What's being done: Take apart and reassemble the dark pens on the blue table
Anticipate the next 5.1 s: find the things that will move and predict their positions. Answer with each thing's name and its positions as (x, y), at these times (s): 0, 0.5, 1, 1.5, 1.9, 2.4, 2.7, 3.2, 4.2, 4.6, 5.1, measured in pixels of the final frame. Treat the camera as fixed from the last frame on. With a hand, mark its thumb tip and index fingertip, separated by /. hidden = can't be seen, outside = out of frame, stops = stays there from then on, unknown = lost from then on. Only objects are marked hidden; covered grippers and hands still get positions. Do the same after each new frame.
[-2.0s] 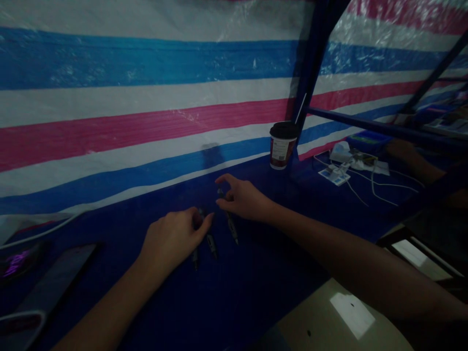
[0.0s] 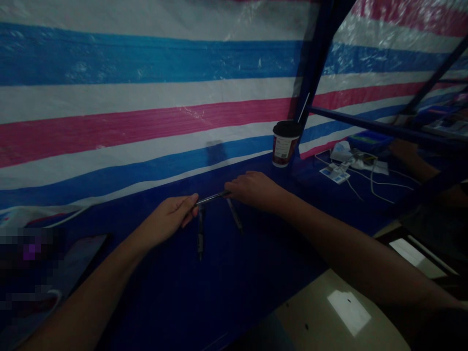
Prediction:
dark pen with clear barrel: (211, 198) (211, 199) (211, 197) (210, 196) (209, 193) (210, 188) (210, 192) (210, 196) (211, 199) (206, 195) (199, 193)
left hand: (199, 195)/(193, 217) (201, 196)/(200, 215) (201, 195)/(200, 214) (199, 194)/(198, 215) (199, 196)/(201, 212) (201, 199)/(201, 208) (202, 204)/(200, 208) (203, 205)/(199, 207) (203, 202)/(199, 208) (197, 196)/(194, 200) (196, 190)/(191, 189)
right hand: (224, 196)/(229, 194) (221, 197)/(225, 193) (227, 201)/(221, 190) (226, 193)/(226, 189) (228, 183)/(228, 174) (233, 164)/(239, 155) (226, 181)/(230, 171) (224, 193)/(229, 189) (224, 191)/(235, 199) (221, 192)/(224, 195) (217, 195)/(224, 211)

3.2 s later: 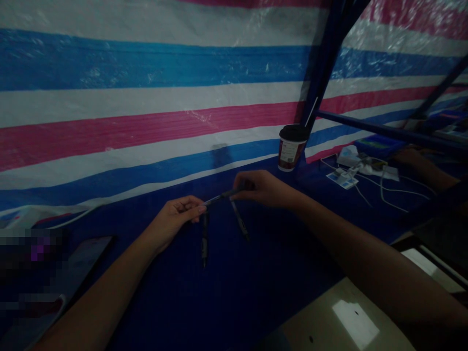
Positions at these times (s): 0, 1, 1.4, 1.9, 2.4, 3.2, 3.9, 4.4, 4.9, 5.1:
dark pen with clear barrel: (216, 200) (217, 203) (212, 199) (207, 197) (205, 202) (205, 208) (201, 222) (204, 226) (207, 225) (205, 230)
left hand: (209, 209)/(204, 211) (208, 206)/(204, 211) (203, 199)/(199, 204) (202, 193)/(197, 192) (192, 185)/(178, 188) (197, 187)/(190, 180) (199, 189)/(188, 192) (203, 191)/(191, 193) (203, 193)/(194, 193) (204, 191)/(194, 195)
right hand: (230, 197)/(235, 193) (229, 195)/(240, 203) (227, 196)/(229, 198) (222, 199)/(230, 215) (227, 181)/(231, 201) (225, 184)/(230, 203) (234, 202)/(199, 213) (231, 198)/(195, 214) (235, 197)/(197, 202) (226, 195)/(207, 183)

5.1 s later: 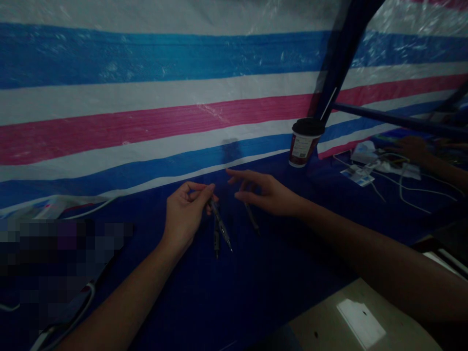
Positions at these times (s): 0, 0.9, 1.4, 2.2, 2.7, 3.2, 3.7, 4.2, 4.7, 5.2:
dark pen with clear barrel: (216, 235) (216, 233) (220, 216) (230, 200) (235, 197) (234, 198) (232, 195) (230, 194) (230, 192) (235, 189)
dark pen with clear barrel: (220, 222) (249, 216) stops
left hand: (217, 185)/(207, 189) (220, 209)/(213, 205) (216, 192)/(215, 186) (220, 199)/(221, 206) (227, 202)/(227, 197) (228, 200)/(217, 210) (220, 194)/(219, 210) (219, 193)/(221, 210) (217, 192)/(219, 208) (228, 201)/(226, 211)
right hand: (239, 189)/(220, 176) (245, 165)/(223, 206) (235, 184)/(227, 202) (240, 207)/(247, 211) (243, 200)/(254, 204) (245, 192)/(252, 196) (240, 194)/(246, 197) (242, 192)/(245, 190) (243, 189)/(244, 178) (248, 176)/(252, 168)

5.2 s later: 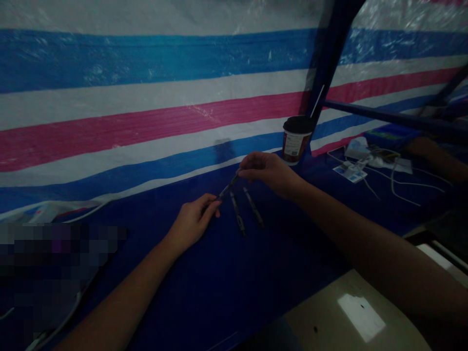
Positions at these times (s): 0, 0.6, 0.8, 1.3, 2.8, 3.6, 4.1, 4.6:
dark pen with clear barrel: (227, 189) (230, 184) (228, 186) (224, 190) (208, 189) (207, 197) (201, 215) (204, 221)
left hand: (220, 201)/(220, 211) (223, 204)/(224, 210) (221, 203)/(222, 208) (217, 199)/(220, 199) (208, 186)/(208, 183) (205, 179)/(203, 180) (199, 183)/(192, 182) (208, 188)/(201, 188)
right hand: (238, 175)/(243, 168) (246, 153)/(247, 150) (242, 160)/(243, 156) (234, 183)/(241, 181) (231, 184)/(238, 203) (223, 214)/(239, 218) (233, 201)/(238, 200) (235, 208)/(242, 207)

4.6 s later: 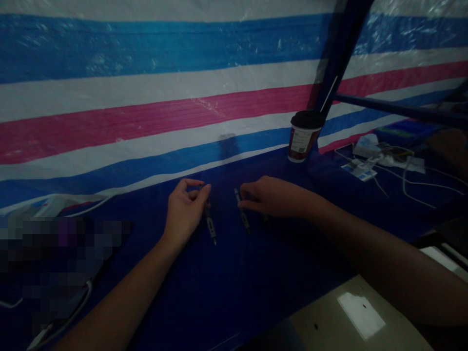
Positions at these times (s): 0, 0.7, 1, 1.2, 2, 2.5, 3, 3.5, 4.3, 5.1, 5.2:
dark pen with clear barrel: (208, 218) (205, 222) (211, 220) (213, 222) (215, 225) stops
dark pen with clear barrel: (242, 212) (242, 212) (242, 212) (240, 207) (228, 190) (230, 198) (230, 197) (227, 193) (228, 192) (230, 179) (231, 178)
left hand: (212, 184)/(205, 184) (215, 187)/(209, 190) (215, 184)/(208, 186) (216, 185)/(209, 189) (218, 192)/(219, 190) (224, 203)/(222, 206) (224, 200)/(216, 205) (217, 196)/(213, 207) (220, 198)/(219, 204) (218, 197)/(219, 198) (217, 197)/(219, 198)
right hand: (240, 206)/(246, 204) (235, 228)/(255, 213) (237, 237)/(254, 220) (243, 226)/(250, 222) (236, 188)/(252, 203) (239, 201)/(252, 207) (238, 201)/(243, 198) (237, 191)/(240, 196) (239, 186)/(236, 174) (245, 159)/(249, 156) (248, 153)/(250, 153)

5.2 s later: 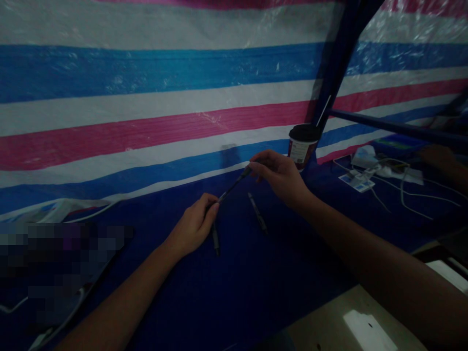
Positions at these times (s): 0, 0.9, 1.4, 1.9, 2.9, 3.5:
dark pen with clear barrel: (231, 188) (230, 197) (230, 197) (227, 200) (226, 216) (223, 217)
left hand: (218, 205)/(219, 206) (220, 204)/(222, 204) (221, 205)/(223, 204) (221, 203)/(223, 203) (222, 198)/(213, 184) (222, 197)/(214, 183)
right hand: (248, 165)/(250, 164) (243, 188)/(241, 175) (241, 189)/(237, 168) (241, 202)/(240, 201) (223, 237)/(245, 241) (230, 217)/(245, 224)

